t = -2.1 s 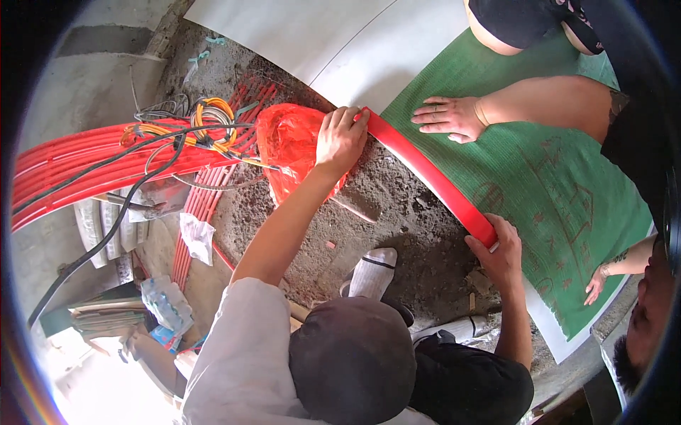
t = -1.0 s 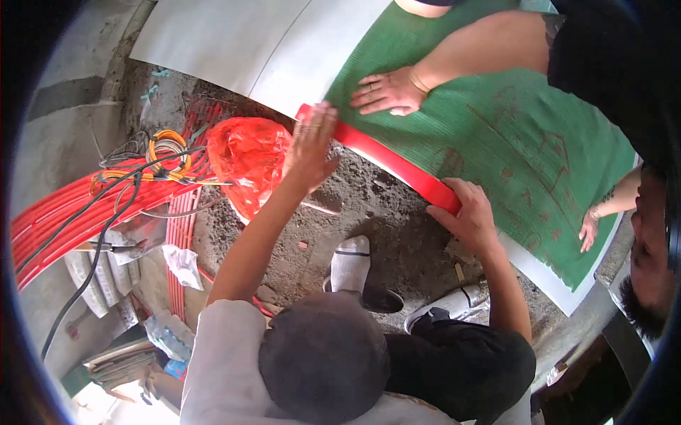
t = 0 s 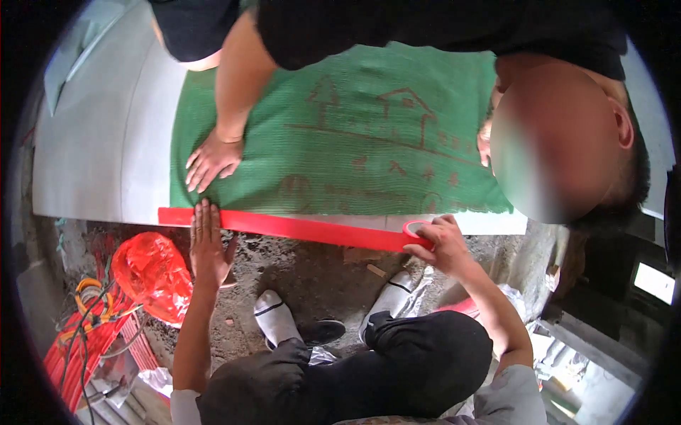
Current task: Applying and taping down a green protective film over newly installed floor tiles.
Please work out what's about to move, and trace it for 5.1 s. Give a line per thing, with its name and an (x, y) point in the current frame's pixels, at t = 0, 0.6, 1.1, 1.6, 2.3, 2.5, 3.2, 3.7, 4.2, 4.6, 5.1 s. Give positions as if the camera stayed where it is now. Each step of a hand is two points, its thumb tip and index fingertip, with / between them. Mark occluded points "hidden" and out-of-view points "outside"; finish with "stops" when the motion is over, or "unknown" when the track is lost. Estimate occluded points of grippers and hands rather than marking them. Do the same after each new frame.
red tape roll: (417, 235) (440, 221) (435, 220) (436, 220) (441, 221) (449, 220) (430, 220) (407, 225) (451, 229) hidden hidden
right hand: (406, 251)/(417, 238) (422, 222)/(441, 225) (420, 220)/(440, 222) (423, 220)/(442, 221) (427, 220)/(444, 221) (427, 219)/(445, 219) (420, 220)/(432, 221) (403, 221)/(412, 226) (443, 238)/(449, 229) (501, 229)/(504, 213) (494, 209)/(499, 193)

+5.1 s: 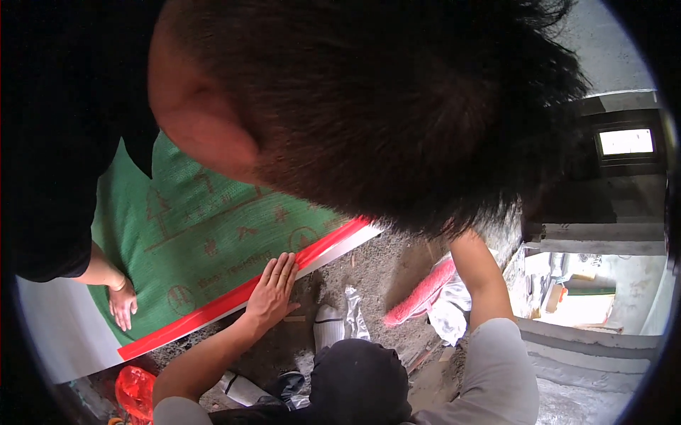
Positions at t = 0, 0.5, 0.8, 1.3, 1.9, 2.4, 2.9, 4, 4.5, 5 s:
red tape roll: hidden hidden hidden (409, 196) (409, 197) (406, 192) (406, 195) (422, 184) (419, 183) (443, 178)
right hand: (397, 187)/(397, 165) (387, 194)/(394, 168) (388, 198)/(400, 181) (384, 204)/(392, 199) (388, 199)/(393, 196) (387, 191)/(385, 196) (400, 203)/(408, 199) (416, 188)/(424, 184) (420, 186)/(425, 182) (426, 175)/(425, 178)

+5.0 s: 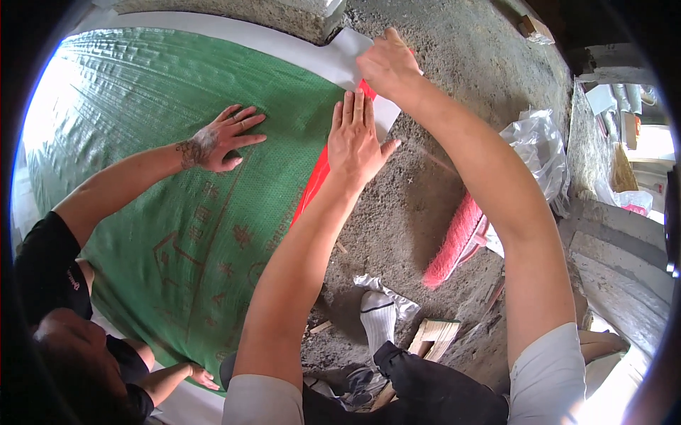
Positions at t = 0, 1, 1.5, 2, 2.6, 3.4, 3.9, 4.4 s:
red tape roll: (402, 58) (412, 60) (397, 62) (460, 81) (456, 164) (438, 214) (427, 221) (382, 230)
left hand: (395, 139)/(365, 93) (396, 125)/(364, 85) (395, 123)/(366, 79) (400, 123)/(368, 81) (393, 156)/(353, 119) (398, 130)/(368, 88) (355, 252)/(328, 211) (292, 348)/(271, 328)
right hand: (373, 71)/(377, 75) (377, 78)/(380, 83) (379, 83)/(382, 83) (441, 84)/(451, 81) (451, 163)/(463, 151) (429, 217)/(439, 211) (425, 224)/(433, 218) (385, 236)/(394, 224)

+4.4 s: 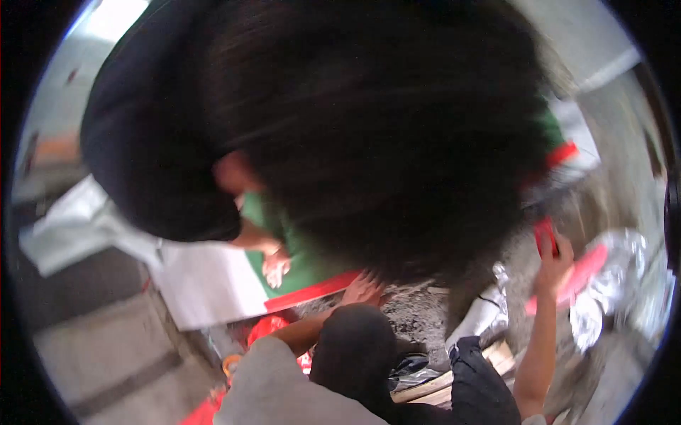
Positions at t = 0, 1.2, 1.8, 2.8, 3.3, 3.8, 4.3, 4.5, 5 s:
red tape roll: (546, 236) (531, 252) (543, 281) hidden (631, 313) hidden (617, 119) outside hidden
left hand: (395, 294)/(396, 264) (294, 307)/(269, 300) (310, 320)/(292, 308) (370, 420)/(357, 409) (314, 386)/(334, 386) (255, 262)/(282, 285) (206, 93)/(226, 156) (175, 76)/(210, 153) (185, 7)/(207, 25)
right hand: (547, 239)/(553, 237) (519, 257)/(529, 257) (542, 285)/(547, 286) unknown

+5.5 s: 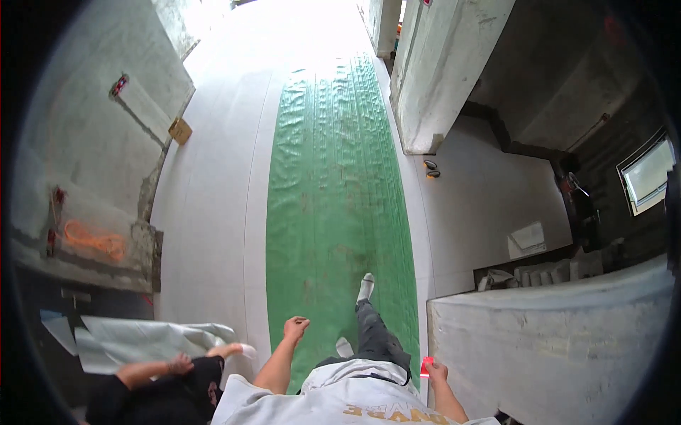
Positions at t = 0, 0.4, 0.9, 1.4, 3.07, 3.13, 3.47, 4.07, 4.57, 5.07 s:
red tape roll: (427, 367) (399, 275) (408, 170) hidden (338, 12) (339, 14) (337, 37) (338, 1) (338, 12) (339, 1)
left hand: (309, 321)/(306, 320) (278, 310)/(276, 312) (269, 228)/(269, 233) (253, 131)/(253, 135) (284, 55)/(283, 60) (285, 52)/(283, 57) (279, 24)/(280, 27) (291, 18)/(290, 23) (294, 7)/(294, 10) outside/(301, 1)
right hand: (424, 364)/(428, 365) (395, 271)/(402, 276) (401, 161)/(408, 173) (373, 191)/(375, 197) (337, 11)/(339, 15) (338, 12)/(340, 16) (333, 37)/(337, 39) (335, 1)/(337, 3) (336, 11)/(339, 12) (337, 1)/(339, 2)

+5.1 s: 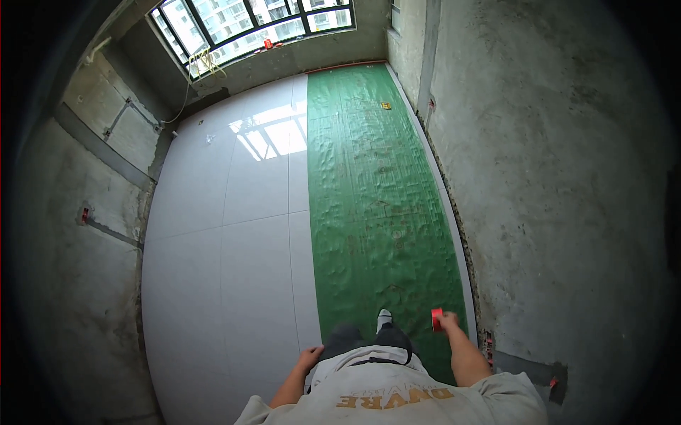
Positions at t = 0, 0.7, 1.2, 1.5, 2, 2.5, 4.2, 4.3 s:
red tape roll: (437, 319) (411, 273) (386, 138) (374, 77) (373, 127) (346, 40) (362, 84) (362, 86)
left hand: (317, 345)/(317, 347) (295, 217)/(297, 223) (300, 141)/(299, 147) (305, 108)/(305, 116) (308, 78)/(304, 83) (335, 40)/(335, 45) (356, 82)/(359, 83) (356, 83)/(359, 85)
right hand: (431, 318)/(436, 318) (406, 266)/(417, 273) (383, 135)/(386, 139) (374, 77)/(376, 79) (371, 122)/(377, 128) (346, 40)/(347, 43) (378, 91)/(378, 94) (378, 92)/(378, 94)

